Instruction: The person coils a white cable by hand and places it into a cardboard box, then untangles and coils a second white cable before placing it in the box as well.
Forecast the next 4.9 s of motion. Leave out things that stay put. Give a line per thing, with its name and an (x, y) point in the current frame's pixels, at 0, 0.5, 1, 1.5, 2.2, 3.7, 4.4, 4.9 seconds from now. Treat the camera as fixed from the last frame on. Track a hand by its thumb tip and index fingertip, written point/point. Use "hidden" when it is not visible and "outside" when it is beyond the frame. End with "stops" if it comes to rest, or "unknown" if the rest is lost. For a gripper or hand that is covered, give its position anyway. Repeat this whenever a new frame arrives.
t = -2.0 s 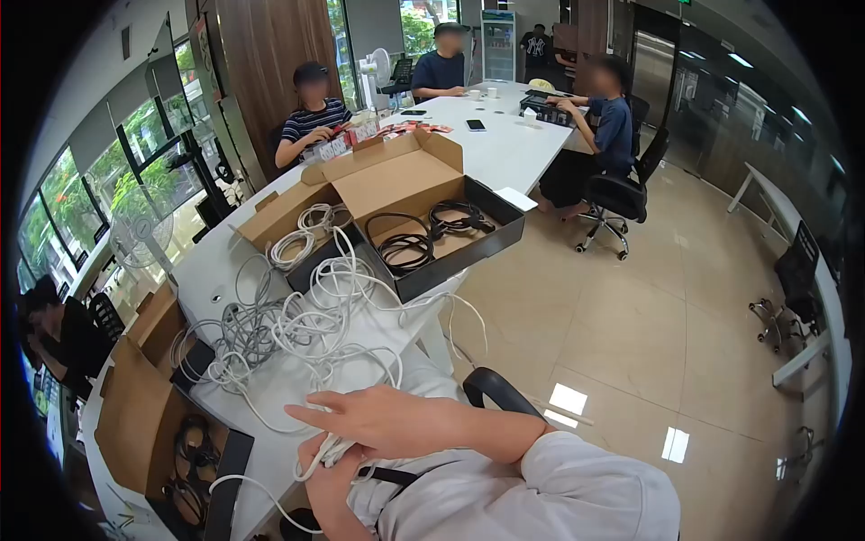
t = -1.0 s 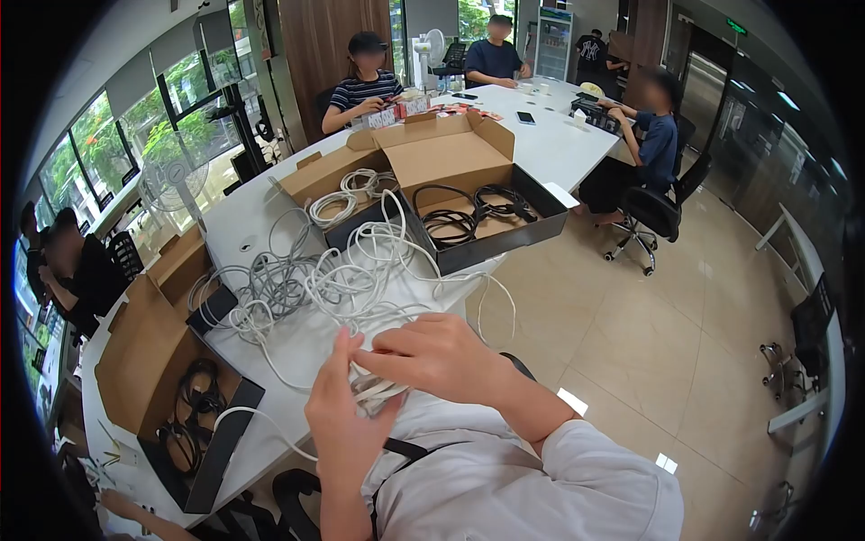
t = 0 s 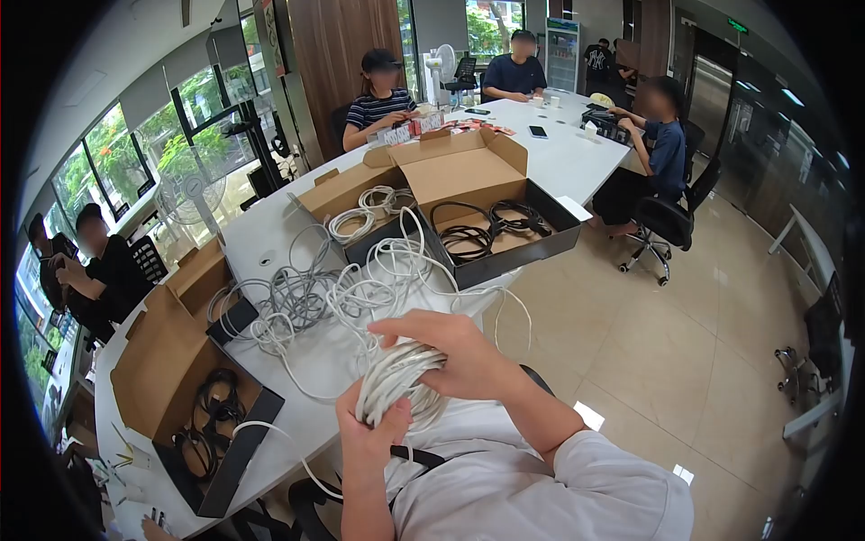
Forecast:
coiled white cable: (400, 383) (266, 348) (257, 388) (449, 406) (382, 410) (389, 391) (321, 404) (192, 450)
left hand: (403, 401)/(400, 380) (250, 382)/(279, 406) (229, 429)/(251, 438) (443, 456)/(429, 412) (380, 444)/(377, 407) (360, 436)/(359, 408) (284, 457)/(291, 431) (181, 487)/(197, 489)
right hand: (413, 371)/(380, 337) (367, 447)/(352, 454) (396, 348)/(361, 352) (409, 408)/(395, 402) (319, 396)/(299, 366) (241, 389)/(242, 388) (239, 351)/(243, 355) (471, 203)/(466, 213)

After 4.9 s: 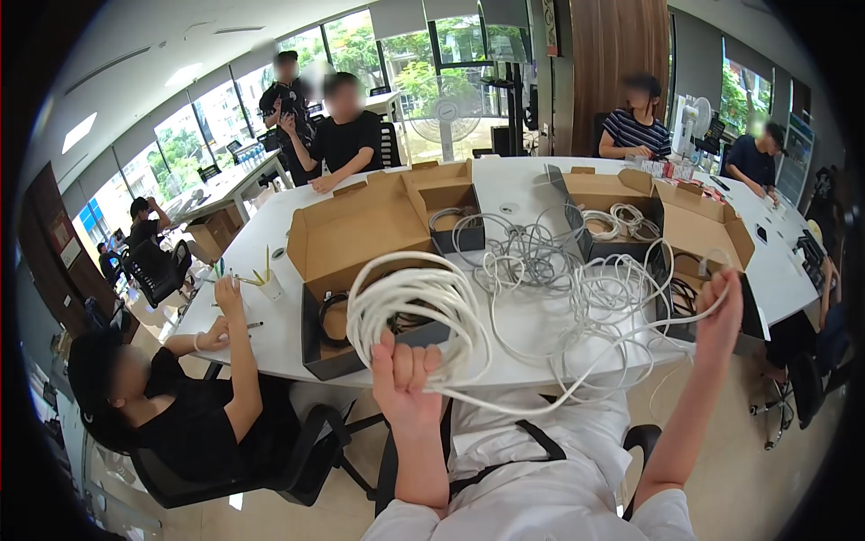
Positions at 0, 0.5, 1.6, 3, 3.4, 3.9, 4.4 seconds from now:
coiled white cable: (412, 318) (509, 359) (556, 323) (616, 398) (565, 331) (573, 328) (609, 357)
left hand: (368, 341)/(387, 353) (469, 350)/(475, 363) (493, 305)/(526, 324) (595, 398)/(601, 379) (518, 318)/(539, 337) (548, 343)/(553, 346) (589, 396)/(588, 378)
right hand: (732, 270)/(725, 275) (750, 260)/(742, 254) (533, 444)/(546, 437) (732, 325)/(718, 314) (662, 389)/(655, 373) (589, 380)/(594, 370) (622, 358)/(654, 356)

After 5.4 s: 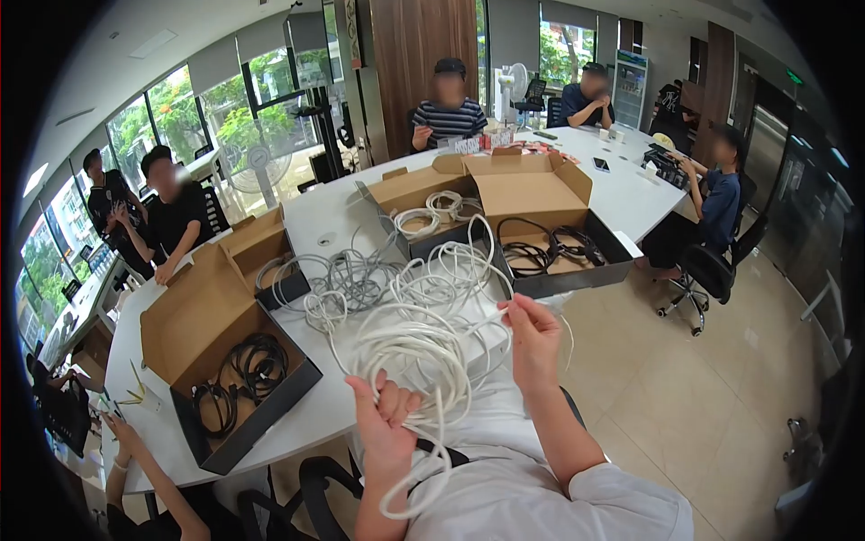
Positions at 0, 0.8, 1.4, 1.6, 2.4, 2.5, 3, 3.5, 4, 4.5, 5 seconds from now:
coiled white cable: (409, 365) (327, 396) (350, 378) (349, 356) (299, 371) (303, 366) (332, 379) (347, 384) (337, 364) (379, 359) (418, 366)
left hand: (340, 375)/(381, 386) (255, 392)/(288, 408) (300, 369)/(325, 386) (332, 349)/(339, 358) (262, 367)/(282, 379) (263, 364)/(283, 378) (281, 372)/(305, 382) (287, 373)/(308, 389) (284, 379)/(310, 394) (345, 370)/(357, 380) (374, 362)/(378, 382)
right hand: (512, 307)/(512, 295) (635, 268)/(634, 258) (682, 239)/(686, 235) (589, 328)/(602, 317) (594, 236)/(573, 214) (577, 254)/(566, 225) (407, 412)/(399, 372) (428, 344)/(435, 341) (455, 372)/(438, 388) (405, 382)/(427, 332) (407, 370)/(398, 288)

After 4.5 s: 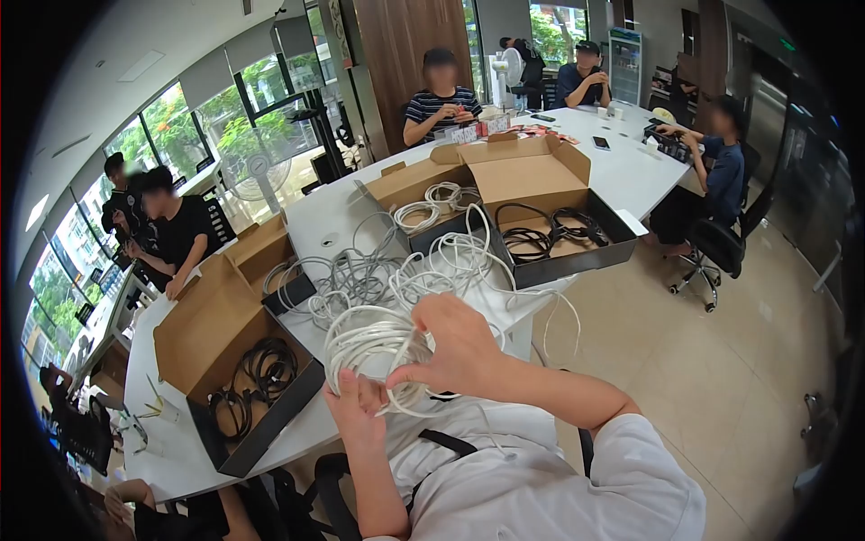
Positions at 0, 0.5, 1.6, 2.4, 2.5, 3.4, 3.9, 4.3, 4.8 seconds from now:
coiled white cable: (374, 356) (413, 360) (431, 357) (440, 367) (440, 361) (448, 376) (450, 371) (478, 390) (439, 370)
left hand: (343, 368)/(356, 377) (370, 359)/(377, 378) (420, 358)/(413, 350) (417, 383)/(424, 365) (427, 369)/(428, 357) (404, 360)/(410, 379) (440, 358)/(436, 371) (463, 386)/(462, 390) (417, 350)/(442, 364)
right hand: (399, 377)/(418, 326) (403, 364)/(388, 285) (424, 347)/(406, 318) (453, 307)/(451, 290) (466, 301)/(477, 277) (475, 304)/(474, 266) (507, 321)/(496, 341) (488, 274)/(492, 290) (461, 379)/(469, 371)

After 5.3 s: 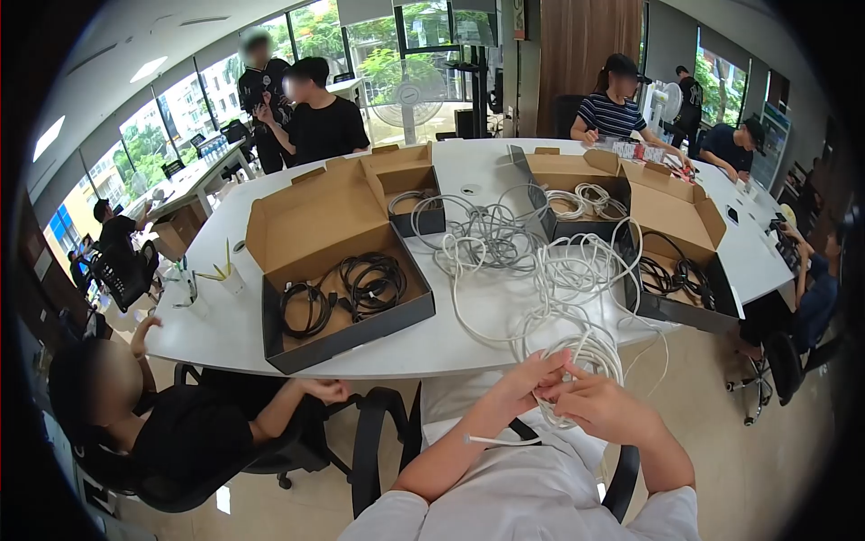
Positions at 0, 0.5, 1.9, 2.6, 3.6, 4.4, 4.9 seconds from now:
coiled white cable: (574, 372) (590, 383) (605, 404) (602, 409) (593, 393) (621, 445) (622, 431)
left hand: (565, 350)/(555, 369) (581, 369)/(567, 379) (603, 418)/(603, 402) (594, 415)/(596, 398) (583, 376)/(584, 373) (615, 441)/(617, 428) (623, 432)/(622, 416)
right hand: (570, 411)/(564, 413) (571, 436)/(566, 434) (603, 405)/(581, 385) (585, 434)/(579, 414) (597, 376)/(589, 372) (613, 370)/(618, 354) (612, 369)/(589, 349)

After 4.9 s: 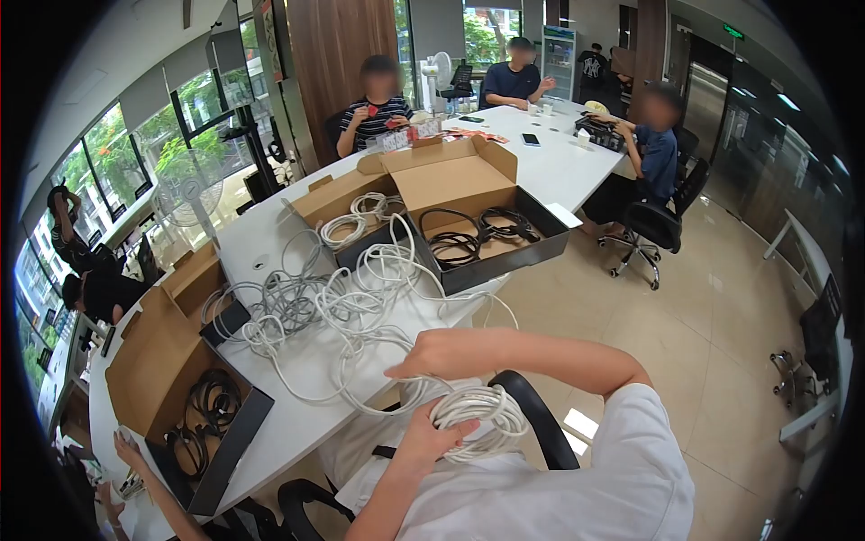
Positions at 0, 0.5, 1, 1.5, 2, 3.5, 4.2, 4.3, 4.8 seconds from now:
coiled white cable: (478, 422) (455, 410) (452, 418) (457, 422) (450, 422) (442, 417) (430, 428) (440, 419) (438, 384)
left hand: (478, 423)/(470, 407) (461, 409)/(435, 370) (420, 417)/(431, 388) (445, 424)/(441, 394) (437, 407)/(433, 395) (421, 391)/(428, 385) (408, 394)/(401, 382) (399, 395)/(404, 387) (417, 410)/(403, 382)
right hand: (428, 375)/(392, 371) (423, 402)/(390, 387) (439, 423)/(402, 383) (464, 431)/(416, 396) (446, 414)/(415, 384) (438, 408)/(428, 384) (422, 417)/(401, 381) (436, 407)/(406, 372) (451, 362)/(423, 329)

